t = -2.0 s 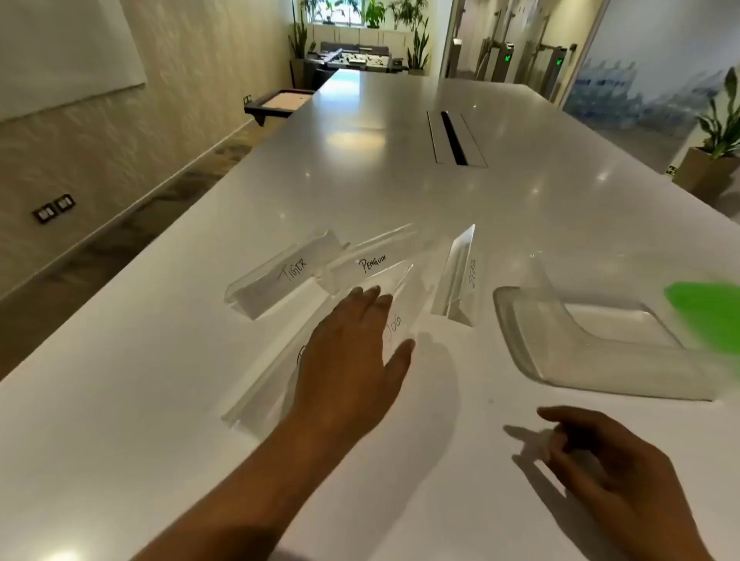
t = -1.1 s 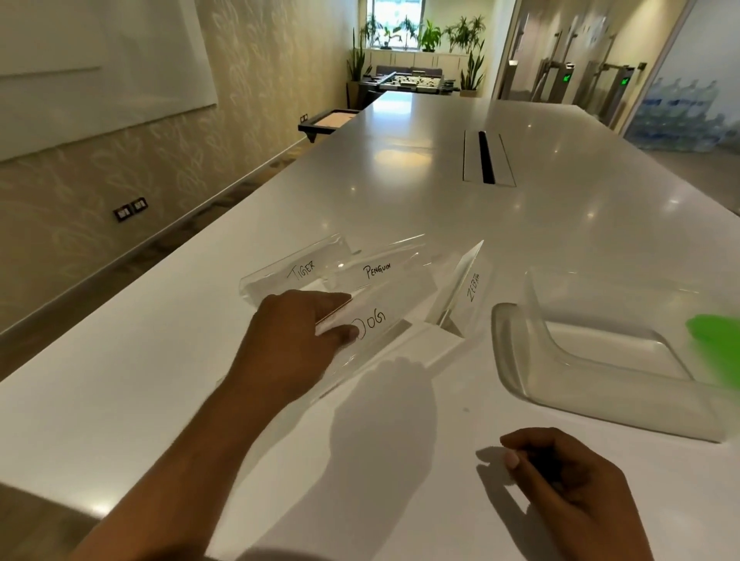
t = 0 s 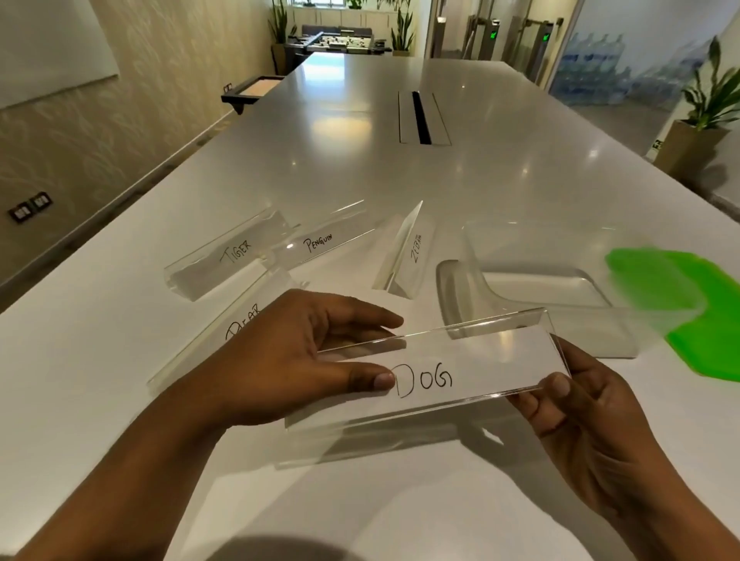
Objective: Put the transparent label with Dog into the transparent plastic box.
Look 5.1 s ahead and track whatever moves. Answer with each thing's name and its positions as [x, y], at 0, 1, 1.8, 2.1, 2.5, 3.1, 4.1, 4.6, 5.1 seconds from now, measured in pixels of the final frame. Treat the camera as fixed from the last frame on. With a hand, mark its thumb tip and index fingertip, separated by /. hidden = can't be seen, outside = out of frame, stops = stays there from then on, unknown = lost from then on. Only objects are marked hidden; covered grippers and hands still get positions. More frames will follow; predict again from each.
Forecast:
transparent label marked Dog: [421, 374] [473, 327] [499, 322] [508, 317] [550, 259] [566, 238] [541, 277] [538, 281] [538, 285]
left hand: [396, 384]/[406, 319] [394, 342]/[378, 287] [421, 338]/[401, 279] [434, 340]/[403, 269] [363, 287]/[381, 279] [372, 342]/[377, 310] [374, 348]/[376, 316] stops
right hand: [539, 397]/[516, 336] [633, 334]/[585, 294] [530, 372]/[497, 272] [537, 366]/[507, 268] [571, 312]/[548, 218] [580, 271]/[565, 216] [552, 296]/[537, 255] [547, 300]/[534, 260] [542, 299]/[528, 260]

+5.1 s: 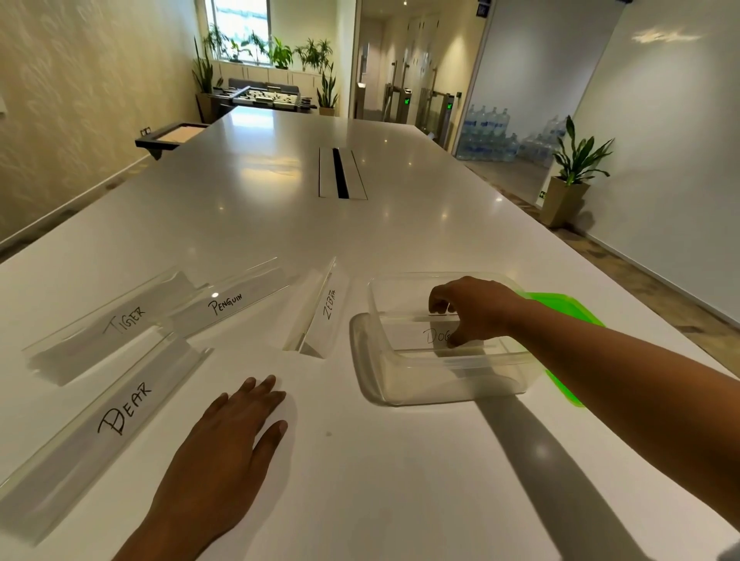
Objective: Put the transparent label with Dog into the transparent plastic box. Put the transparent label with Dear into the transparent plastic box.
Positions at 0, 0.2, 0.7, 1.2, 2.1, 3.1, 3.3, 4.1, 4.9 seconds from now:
transparent label marked Dear: [110, 425] [110, 425] [110, 425] [110, 425] [110, 417] [208, 387] [243, 398] [311, 440] [357, 389]
left hand: [277, 423]/[284, 383] [277, 423]/[284, 383] [288, 423]/[285, 382] [287, 423]/[284, 379] [85, 432]/[61, 400] [145, 416]/[156, 383] [188, 420]/[194, 377] [241, 467]/[250, 417] [243, 455]/[239, 370]
right hand: [445, 347]/[431, 310] [430, 318]/[423, 272] [338, 444]/[334, 391] [315, 495]/[324, 408] [308, 496]/[313, 406] [314, 505]/[314, 418] [327, 494]/[337, 401] [416, 462]/[387, 389] [478, 427]/[447, 384]

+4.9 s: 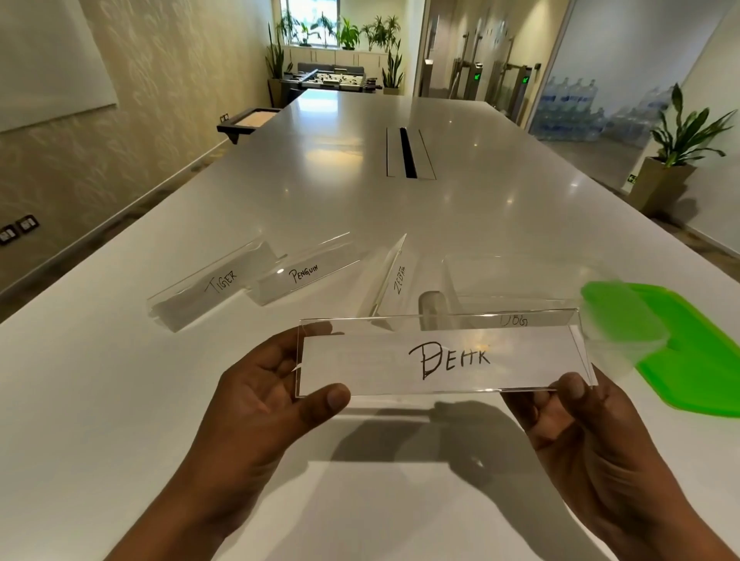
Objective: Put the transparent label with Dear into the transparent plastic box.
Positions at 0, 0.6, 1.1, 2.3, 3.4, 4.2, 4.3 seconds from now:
transparent label marked Dear: [445, 355] [438, 351] [435, 351] [488, 392] [573, 283] [540, 314] [537, 317]
left hand: [349, 398]/[336, 326] [346, 390]/[334, 317] [342, 388]/[329, 314] [403, 466]/[388, 353] [360, 399]/[329, 342] stops
right hand: [586, 400]/[543, 358] [562, 391]/[527, 352] [557, 392]/[510, 343] [471, 445]/[450, 335] [553, 317]/[544, 255] [535, 337]/[525, 297] [534, 339]/[521, 300]

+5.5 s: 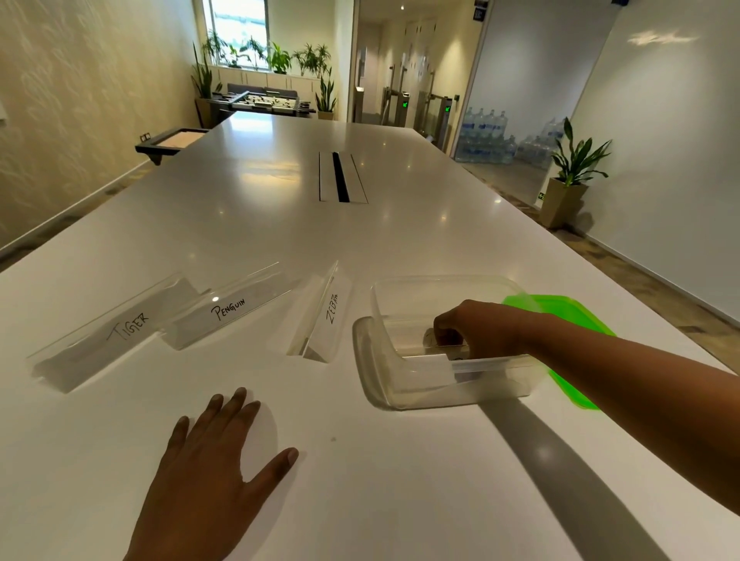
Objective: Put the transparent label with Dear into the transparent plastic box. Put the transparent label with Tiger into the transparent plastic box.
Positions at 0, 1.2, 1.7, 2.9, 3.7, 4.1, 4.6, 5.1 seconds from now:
transparent label marked Tiger: [118, 333] [118, 333] [118, 333] [120, 326] [89, 335] [81, 372] [232, 467] [300, 465]
left hand: [288, 450]/[257, 385] [287, 449]/[256, 387] [286, 456]/[265, 393] [103, 326]/[75, 302] [50, 337]/[45, 333] [7, 383]/[7, 371] [162, 473]/[171, 456] [230, 469]/[243, 434]
right hand: [456, 374]/[448, 346] [337, 475]/[339, 418] [319, 476]/[330, 406] [350, 457]/[335, 406] [306, 466]/[338, 442] [324, 481]/[338, 429] [344, 500]/[350, 412] [391, 476]/[380, 417]

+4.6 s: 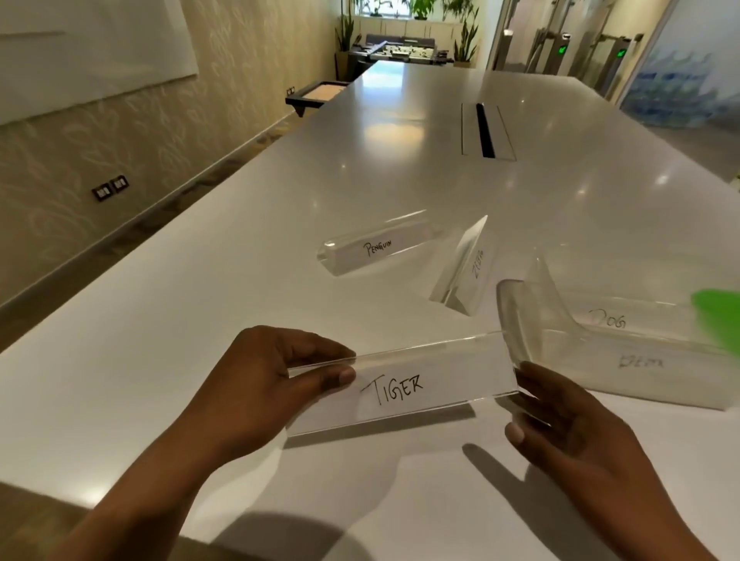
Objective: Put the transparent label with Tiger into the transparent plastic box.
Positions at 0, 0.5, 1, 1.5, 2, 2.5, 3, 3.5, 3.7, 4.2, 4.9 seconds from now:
transparent label marked Tiger: [397, 385] [467, 402] [512, 375] [509, 382] [511, 378] [513, 376] [533, 397] [586, 420] [594, 413] [643, 345] [665, 290]
left hand: [348, 371]/[354, 359] [419, 382]/[427, 356] [408, 357]/[396, 315] [429, 434]/[425, 348] [443, 423]/[422, 341] [442, 420]/[421, 339] [462, 452]/[442, 356] [530, 481]/[502, 365] [534, 464]/[502, 342] [432, 354]/[410, 306] [433, 367]/[409, 313]
right hand: [505, 448]/[513, 368] [568, 442]/[558, 381] [676, 460]/[628, 414] [669, 445]/[634, 437] [665, 443]/[630, 438] [672, 441]/[635, 428] [662, 415]/[627, 336] [586, 441]/[560, 371] [590, 430]/[570, 367] [651, 371]/[625, 314] [663, 301]/[651, 270]

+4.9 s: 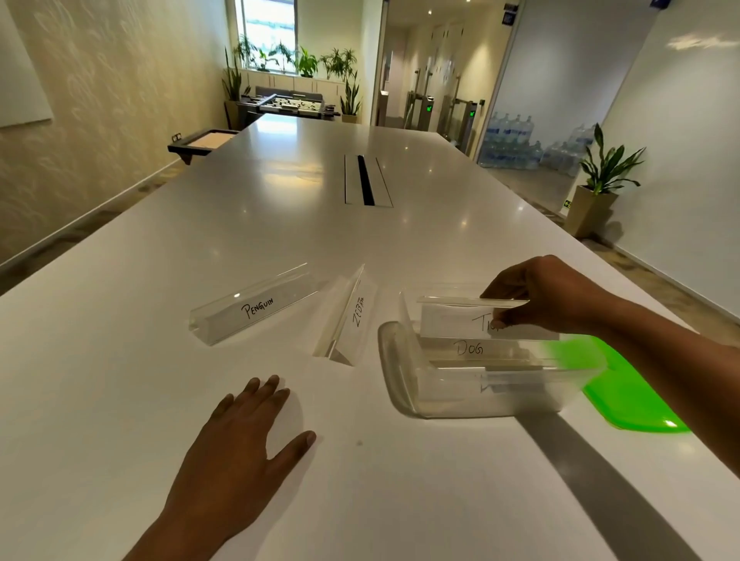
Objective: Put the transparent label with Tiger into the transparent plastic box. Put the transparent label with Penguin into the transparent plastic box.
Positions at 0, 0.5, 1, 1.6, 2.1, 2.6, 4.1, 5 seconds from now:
transparent label marked Tiger: [491, 320] [479, 335] [473, 341] stops
transparent label marked Penguin: [257, 304] [257, 304] [257, 304] [257, 304] [257, 304] [257, 304] [255, 303] [218, 321]
left hand: [307, 432]/[288, 374] [306, 431]/[287, 372] [306, 432]/[287, 373] [306, 431]/[287, 374] [307, 431]/[284, 375] [305, 431]/[285, 378] [226, 308]/[210, 290] [168, 326]/[161, 317]
right hand: [496, 327]/[484, 302] [478, 339]/[466, 315] [472, 347]/[461, 324] [459, 311]/[459, 291] [376, 472]/[372, 428] [367, 484]/[369, 423] [365, 488]/[371, 447] [371, 496]/[370, 442]

